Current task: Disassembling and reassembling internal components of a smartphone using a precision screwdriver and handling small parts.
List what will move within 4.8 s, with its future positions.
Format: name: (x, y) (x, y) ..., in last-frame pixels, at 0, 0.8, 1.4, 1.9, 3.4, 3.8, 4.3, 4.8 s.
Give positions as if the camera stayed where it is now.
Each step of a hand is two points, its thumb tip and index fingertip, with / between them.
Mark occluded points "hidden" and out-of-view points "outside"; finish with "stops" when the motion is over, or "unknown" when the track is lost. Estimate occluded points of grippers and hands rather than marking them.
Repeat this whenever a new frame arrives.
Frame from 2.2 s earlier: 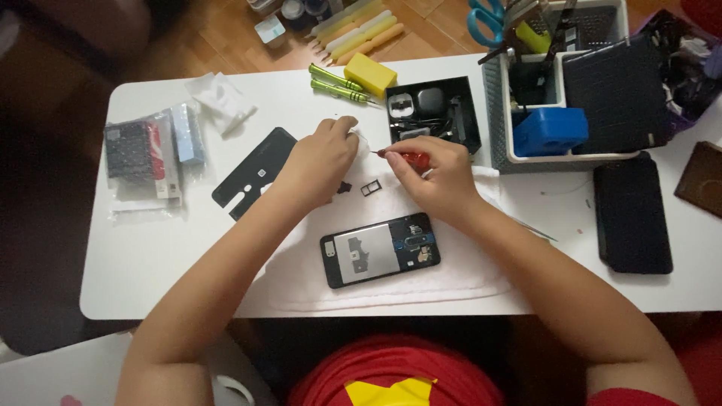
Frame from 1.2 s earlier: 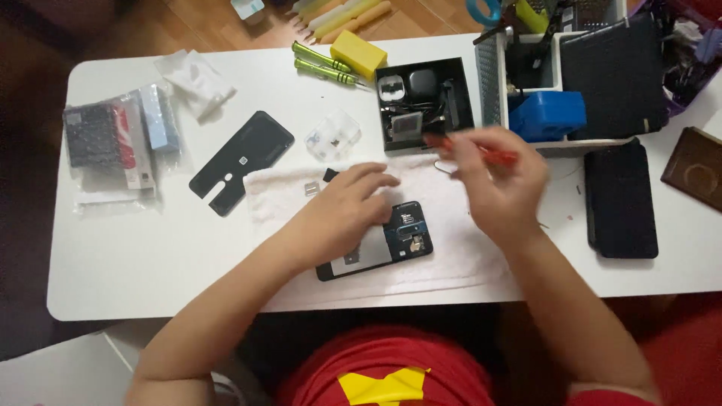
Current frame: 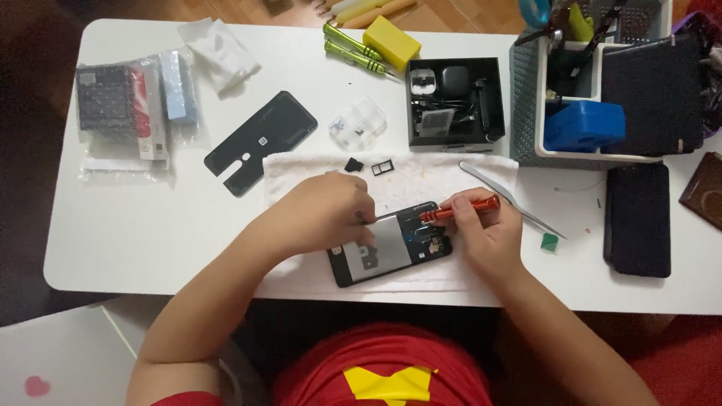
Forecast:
red precision screwdriver: (460, 210) (547, 196) (521, 214) (501, 213) (490, 218) stops
left hand: (366, 235)/(368, 222) (392, 206)/(392, 202) (446, 217)/(439, 216) (440, 210)/(438, 213) (438, 216)/(439, 213) (437, 214)/(441, 210) stops
right hand: (458, 197)/(442, 209) (558, 181)/(541, 190) (528, 196)/(507, 210) (506, 200)/(490, 209) (486, 209)/(478, 213) (491, 209)/(482, 214) (483, 213)/(474, 215) (488, 209)/(480, 214)

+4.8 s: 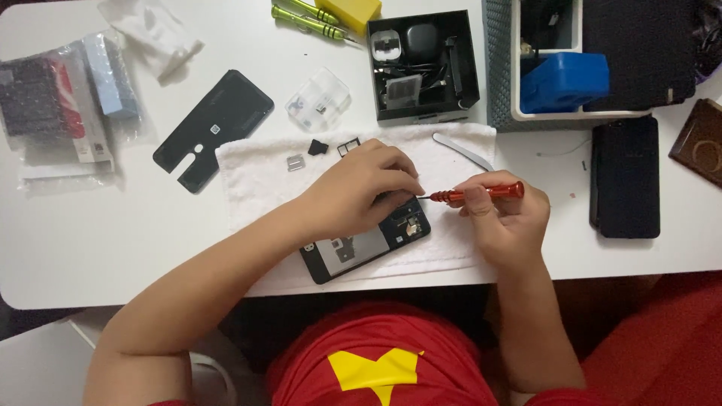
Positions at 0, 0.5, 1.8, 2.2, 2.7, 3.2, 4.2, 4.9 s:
red precision screwdriver: (474, 194) (475, 193) (456, 196) (428, 196) hidden hidden hidden (421, 199)
left hand: (409, 196)/(417, 195) (408, 195)/(416, 194) (430, 202)/(429, 197) (430, 206)/(433, 197) (434, 200)/(419, 198) (424, 190)/(404, 199) (420, 195)/(422, 202) (421, 202)/(417, 199)
right hand: (468, 183)/(460, 189) (471, 183)/(463, 188) (424, 179)/(442, 197) (431, 204)/(444, 196) (440, 173)/(450, 188) (428, 179)/(451, 188) (446, 198)/(445, 193) (436, 183)/(455, 199)

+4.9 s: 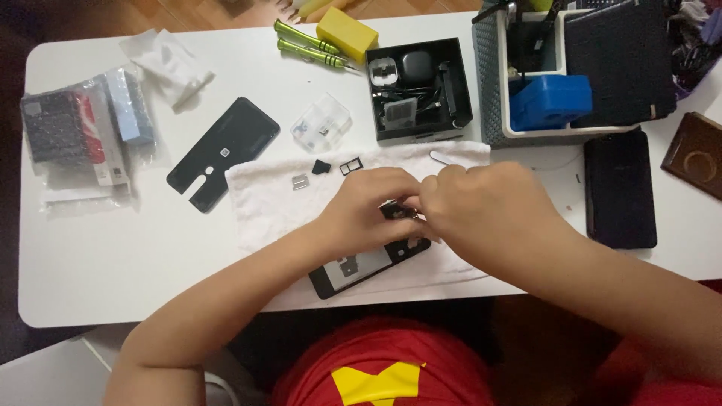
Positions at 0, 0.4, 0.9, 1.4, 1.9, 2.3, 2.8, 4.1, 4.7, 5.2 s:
red precision screwdriver: (420, 212) hidden hidden hidden (376, 134) (355, 129) (349, 131) (339, 129) (363, 134) (393, 135)
opened smartphone with exposed battery: (370, 255) (368, 256) (366, 257) (371, 257) (370, 246) (362, 231) stops
left hand: (420, 214)/(415, 211) (416, 211)/(429, 206) (411, 223)/(419, 224) (427, 217)/(425, 189) (410, 224)/(404, 185) (331, 122)/(324, 102) (322, 111)/(321, 105) (319, 115)/(320, 110) (308, 138)/(324, 129) (312, 156)/(330, 133)
right hand: (434, 196)/(452, 211) (457, 200)/(450, 211) (447, 215)/(428, 214) (434, 212)/(475, 202) (379, 136)/(384, 133) (362, 132)/(361, 127) (358, 131)/(358, 130) (347, 137)/(349, 136) (374, 136)/(372, 133) (406, 138)/(403, 134)

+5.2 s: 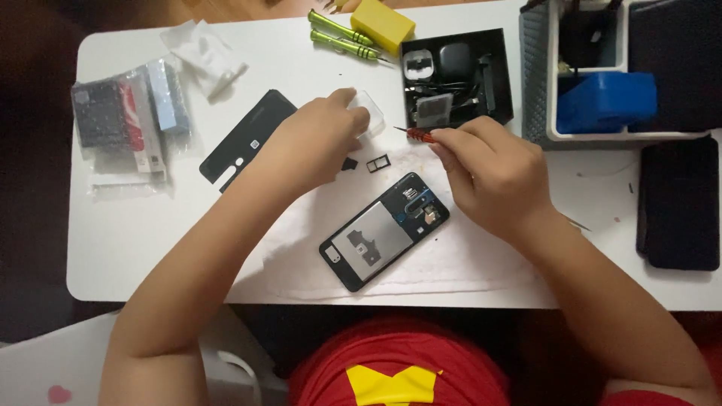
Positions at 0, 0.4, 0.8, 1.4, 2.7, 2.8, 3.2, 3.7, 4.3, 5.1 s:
red precision screwdriver: (422, 135) (426, 138) (424, 143) (422, 147) (416, 153) stops
left hand: (338, 152)/(357, 130) (348, 143)/(355, 128) (340, 156)/(353, 132) (357, 133)/(358, 133) (317, 152)/(354, 129) (317, 154)/(354, 131) (318, 154)/(355, 134) (321, 175)/(353, 138) (337, 162)/(350, 146) (338, 157)/(354, 144)
right hand: (436, 139)/(433, 134) (439, 144)/(435, 136) (435, 146)/(433, 140) (431, 150)/(428, 145) (425, 153)/(426, 149) (425, 154)/(425, 151) (424, 156)/(424, 153) stops

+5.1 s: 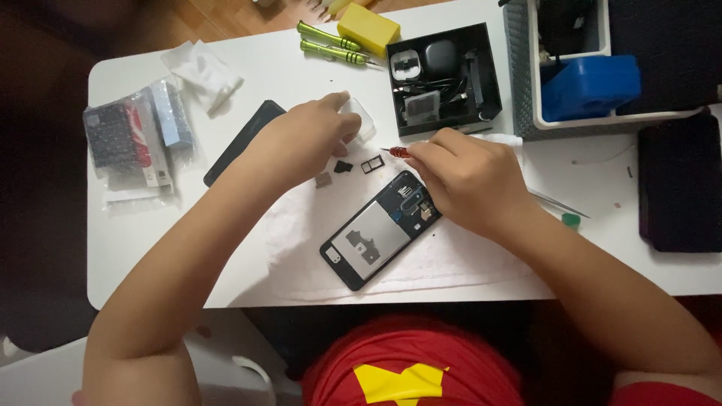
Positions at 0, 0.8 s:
left hand: (332, 159)/(346, 146) (343, 146)/(347, 141)

